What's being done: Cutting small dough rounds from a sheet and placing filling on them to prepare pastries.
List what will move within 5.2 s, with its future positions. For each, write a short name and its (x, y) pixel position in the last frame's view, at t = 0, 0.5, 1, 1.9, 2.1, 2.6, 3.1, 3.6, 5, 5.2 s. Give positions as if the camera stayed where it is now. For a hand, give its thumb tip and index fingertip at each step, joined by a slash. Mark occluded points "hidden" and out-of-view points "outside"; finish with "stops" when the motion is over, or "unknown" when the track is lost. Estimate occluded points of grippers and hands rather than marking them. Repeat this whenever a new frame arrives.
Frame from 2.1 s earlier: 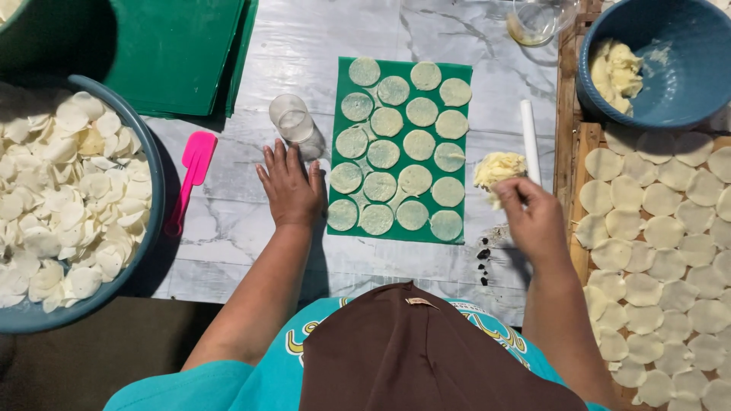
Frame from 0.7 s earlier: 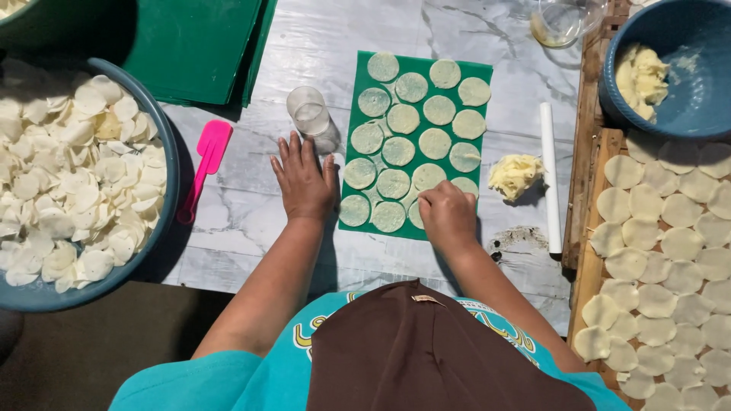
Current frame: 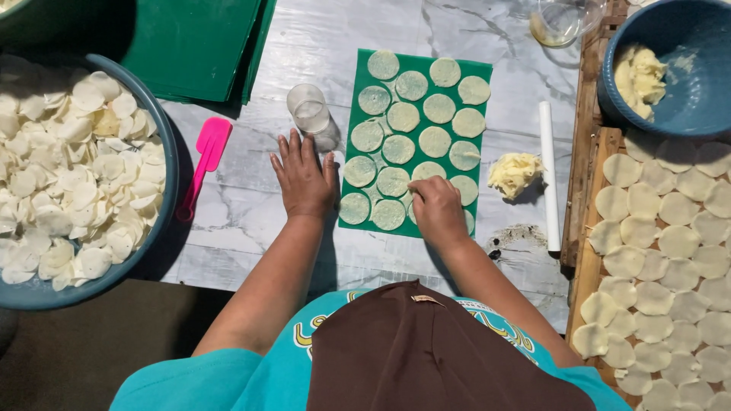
small pale dough scrap: (410, 196) (429, 200) (452, 205) hidden hidden hidden hidden hidden hidden hidden
long thin strip of dough trimming: (378, 161) (378, 161) (378, 161) (378, 161) (378, 161) (378, 161) (385, 153) (382, 146) (399, 95) (478, 115)
right hand: (415, 197)/(409, 187) (414, 191)/(414, 190) (455, 209)/(446, 199) (529, 169)/(535, 149) (411, 196)/(410, 190) (372, 202)/(378, 198) (395, 151)/(394, 147) (382, 147)/(384, 143) (412, 80)/(402, 86) (486, 109)/(487, 109)

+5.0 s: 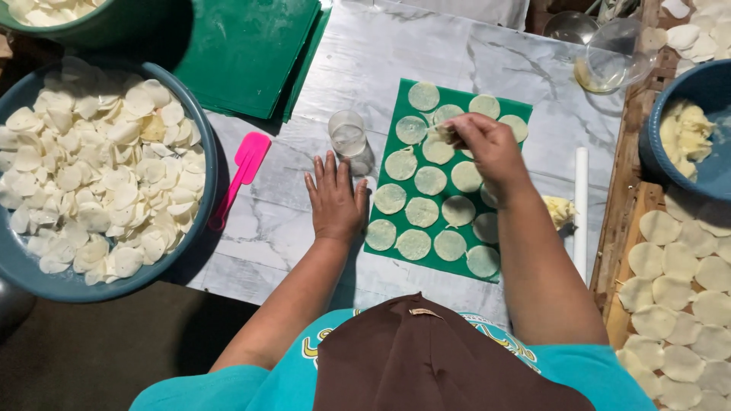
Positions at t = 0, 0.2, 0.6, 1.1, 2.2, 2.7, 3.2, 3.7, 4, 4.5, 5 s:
long thin strip of dough trimming: (441, 134) (519, 159) hidden hidden hidden hidden hidden hidden hidden hidden hidden
tiny dough trimming: (428, 118) (428, 118) (428, 118) (428, 118) (428, 118) (428, 118) (428, 118) (428, 118) (428, 118) (431, 119) (437, 101)
right hand: (456, 120)/(444, 125) (527, 155)/(529, 153) (572, 208)/(586, 205) (572, 210)/(574, 201) (506, 228)/(496, 221) (574, 218)/(578, 212) (432, 160)/(429, 151) (410, 148)/(418, 148) (439, 123)/(434, 121) (435, 133)/(440, 131) (441, 104)/(440, 106)

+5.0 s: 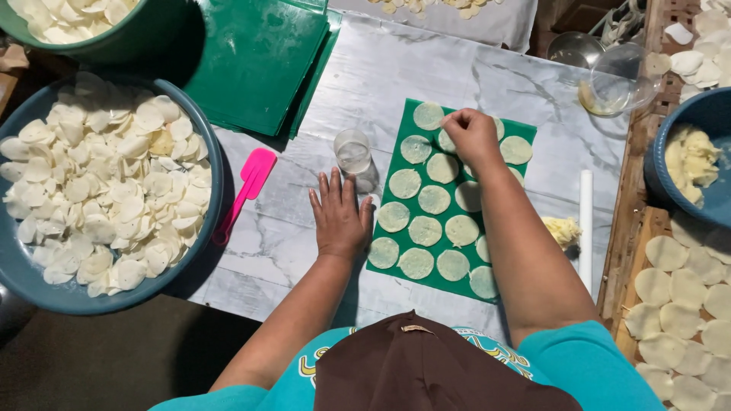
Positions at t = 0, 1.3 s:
right hand: (446, 125)/(444, 127) (576, 239)/(581, 233)

